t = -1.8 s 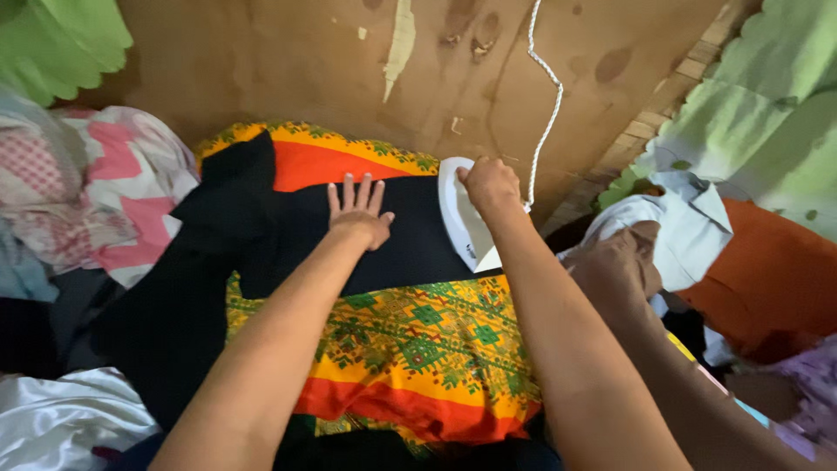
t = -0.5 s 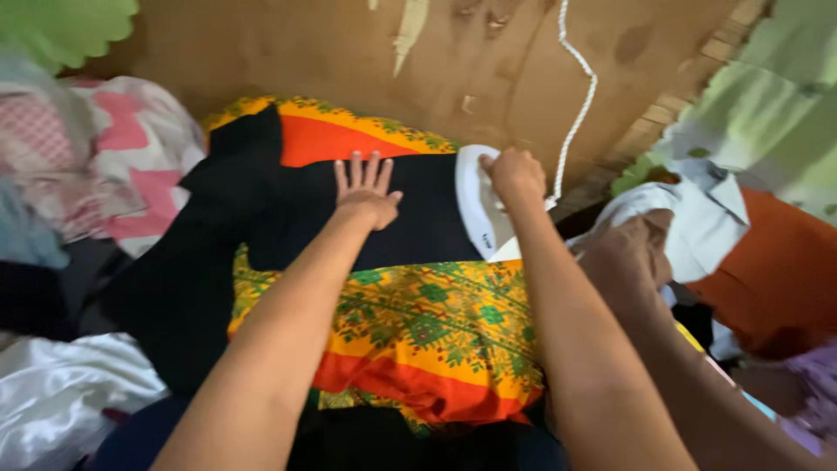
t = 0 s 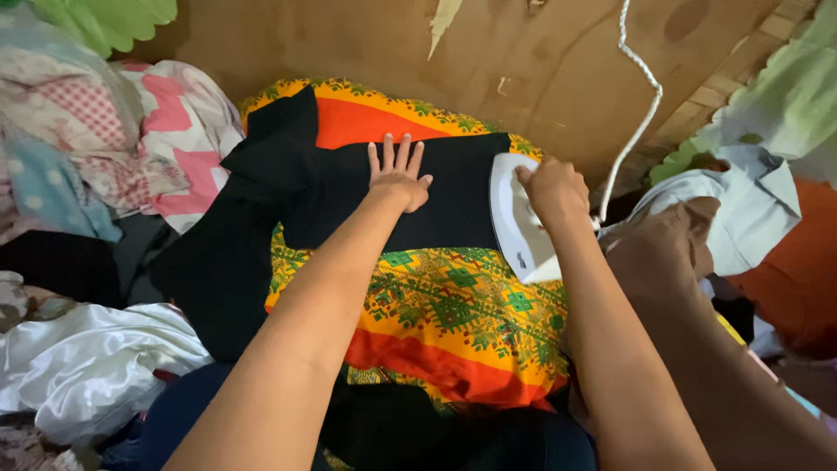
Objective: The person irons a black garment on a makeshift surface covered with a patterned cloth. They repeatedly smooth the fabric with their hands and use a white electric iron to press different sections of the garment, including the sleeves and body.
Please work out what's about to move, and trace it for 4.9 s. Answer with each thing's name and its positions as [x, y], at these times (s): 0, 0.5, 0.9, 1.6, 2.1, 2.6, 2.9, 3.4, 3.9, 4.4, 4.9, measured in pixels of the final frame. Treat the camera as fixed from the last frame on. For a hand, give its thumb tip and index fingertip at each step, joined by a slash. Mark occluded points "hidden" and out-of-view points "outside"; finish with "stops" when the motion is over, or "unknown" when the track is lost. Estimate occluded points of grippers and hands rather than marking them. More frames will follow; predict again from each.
white electric iron: [523, 222] [520, 200] [516, 196] [523, 225] [515, 214] [518, 191] [520, 211] [513, 188] [526, 234] [542, 195] [639, 188]
black garment: [294, 196] [295, 194] [294, 197] [296, 199] [294, 194] [302, 204] [296, 195] [302, 199] [301, 197] [305, 206] [319, 210]
left hand: [428, 177]/[419, 142] [427, 175]/[418, 141] [427, 177]/[417, 143] [428, 180]/[418, 146] [425, 175]/[416, 141] [434, 184]/[425, 151] [429, 173]/[421, 140] [434, 179]/[425, 147] [432, 175]/[423, 140] [440, 182]/[431, 145] [547, 261]/[540, 207]
right hand: [516, 170]/[543, 179] [515, 151]/[538, 156] [511, 145]/[534, 156] [517, 176]/[541, 186] [513, 163]/[538, 168] [513, 140]/[534, 152] [513, 160]/[539, 166] [508, 139]/[527, 152] [520, 183]/[546, 191] [536, 145]/[563, 156] [642, 126]/[675, 134]

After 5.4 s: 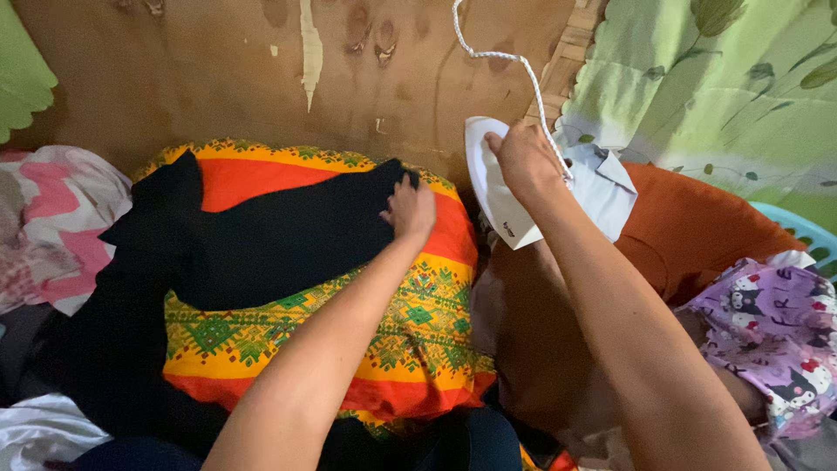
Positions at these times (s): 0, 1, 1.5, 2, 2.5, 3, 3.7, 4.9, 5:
white electric iron: [501, 187] [609, 181] [430, 163] [389, 178] [385, 183] [401, 189] [467, 175] [468, 184] [457, 186]
black garment: [203, 259] [259, 225] [238, 234] [245, 238] [244, 237] [213, 243] [224, 259] [237, 234] [237, 234]
left hand: [422, 181]/[410, 176] [524, 115]/[531, 119] [280, 118]/[295, 111] [146, 166]/[165, 145] [90, 182]/[84, 165] [325, 216]/[341, 201] [420, 244]/[431, 208] [389, 165]/[394, 159] [351, 165]/[341, 151]
right hand: [488, 138]/[515, 143] [603, 125]/[635, 139] [407, 105]/[440, 112] [357, 126]/[392, 134] [354, 137]/[390, 141] [370, 143]/[401, 145] [446, 129]/[474, 131] [446, 144]/[470, 146] [433, 145]/[459, 146]

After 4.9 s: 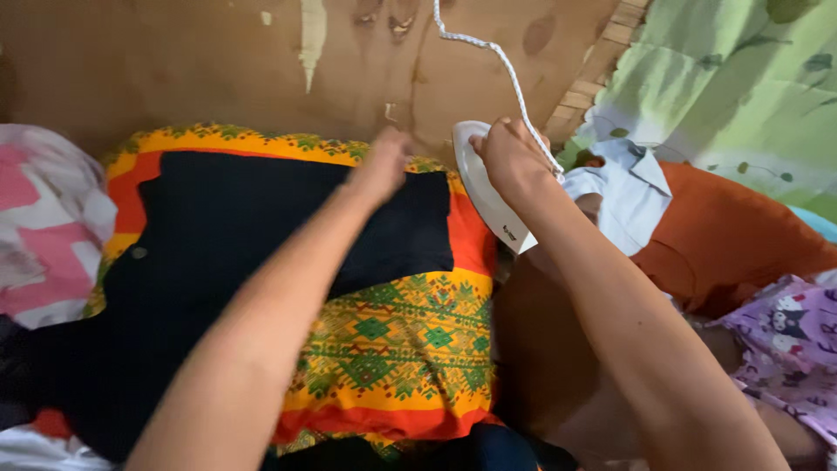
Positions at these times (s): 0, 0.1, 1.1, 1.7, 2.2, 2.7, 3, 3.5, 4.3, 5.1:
white electric iron: [494, 190] [481, 192] [288, 182] [271, 191] [225, 184] [249, 201] [203, 205] [212, 212] [187, 218] [356, 219]
black garment: [235, 242] [235, 242] [191, 254] [200, 262] [191, 263] [165, 269] [173, 272] [179, 277] [170, 278] [197, 259]
left hand: [400, 159]/[406, 153] [357, 158]/[345, 141] [148, 155]/[110, 132] [150, 186]/[119, 192] [110, 183]/[104, 188] [129, 211]/[112, 224] [146, 239]/[111, 245] [127, 245]/[94, 267] [52, 241]/[45, 244] [244, 212]/[232, 182]
right hand: [472, 143]/[498, 145] [456, 144]/[486, 144] [246, 152]/[303, 153] [220, 163]/[251, 145] [168, 161]/[203, 142] [196, 179]/[236, 162] [143, 193]/[177, 173] [157, 212]/[191, 189] [129, 221]/[151, 195] [326, 200]/[348, 188]

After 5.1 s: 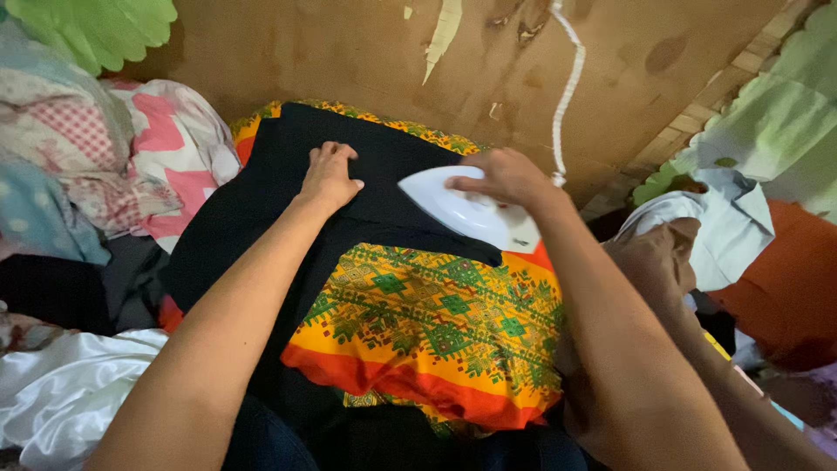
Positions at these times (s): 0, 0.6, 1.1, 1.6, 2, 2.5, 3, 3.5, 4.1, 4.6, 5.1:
white electric iron: [471, 208] [462, 201] [486, 205] [480, 200] [453, 185] [450, 179] [478, 194] [498, 205] [460, 183] [449, 210] [447, 198]
black garment: [324, 220] [318, 210] [317, 212] [314, 212] [308, 209] [308, 213] [310, 213] [311, 213] [312, 209] [323, 214] [312, 211]
left hand: [360, 185]/[355, 156] [358, 184]/[346, 147] [362, 184]/[348, 148] [362, 183]/[347, 147] [362, 184]/[346, 147] [361, 183]/[345, 146] [362, 184]/[347, 148] [364, 186]/[347, 149] [363, 181]/[336, 152] [337, 185]/[334, 161] [333, 189]/[332, 160]
right hand: [452, 186]/[466, 179] [437, 175]/[457, 160] [462, 178]/[507, 184] [456, 168]/[497, 175] [430, 155]/[470, 162] [425, 149]/[465, 155] [454, 163]/[492, 164] [472, 169]/[511, 181] [435, 156]/[473, 156] [423, 190]/[440, 182] [421, 172]/[443, 156]

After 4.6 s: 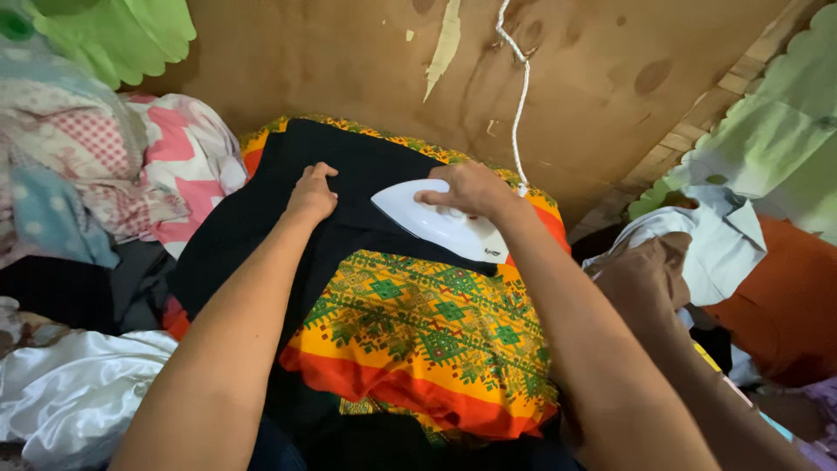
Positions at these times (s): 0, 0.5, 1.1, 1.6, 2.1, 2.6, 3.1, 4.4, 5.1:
white electric iron: [442, 220] [441, 208] [494, 228] [502, 225] [552, 163] [536, 165] [538, 169] [541, 171] [486, 142]
right hand: [417, 201]/[433, 194] [415, 184]/[436, 169] [473, 196]/[501, 194] [479, 188]/[507, 196] [527, 179]/[528, 148] [504, 190]/[505, 159] [511, 199]/[512, 169] [525, 190]/[533, 183] [474, 171]/[475, 166]

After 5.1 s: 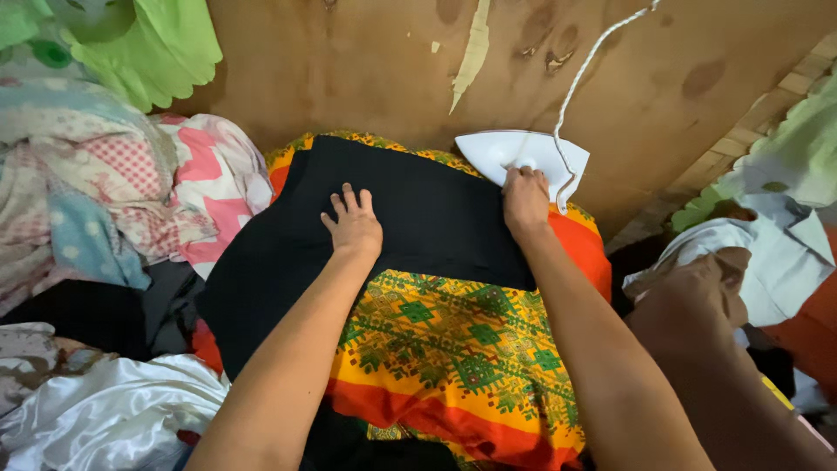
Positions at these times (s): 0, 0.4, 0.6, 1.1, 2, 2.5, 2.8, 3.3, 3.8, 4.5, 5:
white electric iron: [526, 161] [546, 171] stops
black garment: [340, 238] [339, 241] [344, 240] [338, 233] [381, 262] [393, 268] [396, 266] [391, 267] [385, 237] [391, 204] [395, 215]
left hand: [365, 220]/[363, 194] [369, 217]/[365, 192] [363, 221]/[364, 192] [342, 247]/[348, 219] [327, 223]/[313, 211] [355, 172]/[373, 140] [355, 174]/[361, 154] [348, 158]/[346, 160] [344, 115]/[340, 118] [394, 127]/[379, 102] [408, 160]/[405, 144]
right hand: [510, 187]/[512, 182] [490, 212]/[489, 195] [470, 248]/[455, 219] [333, 321]/[354, 334] [499, 235]/[524, 232] [518, 234]/[537, 233] [510, 229]/[520, 224] [517, 213]/[521, 216] [516, 181]/[518, 174] [504, 145]/[528, 126] [432, 228]/[454, 250]

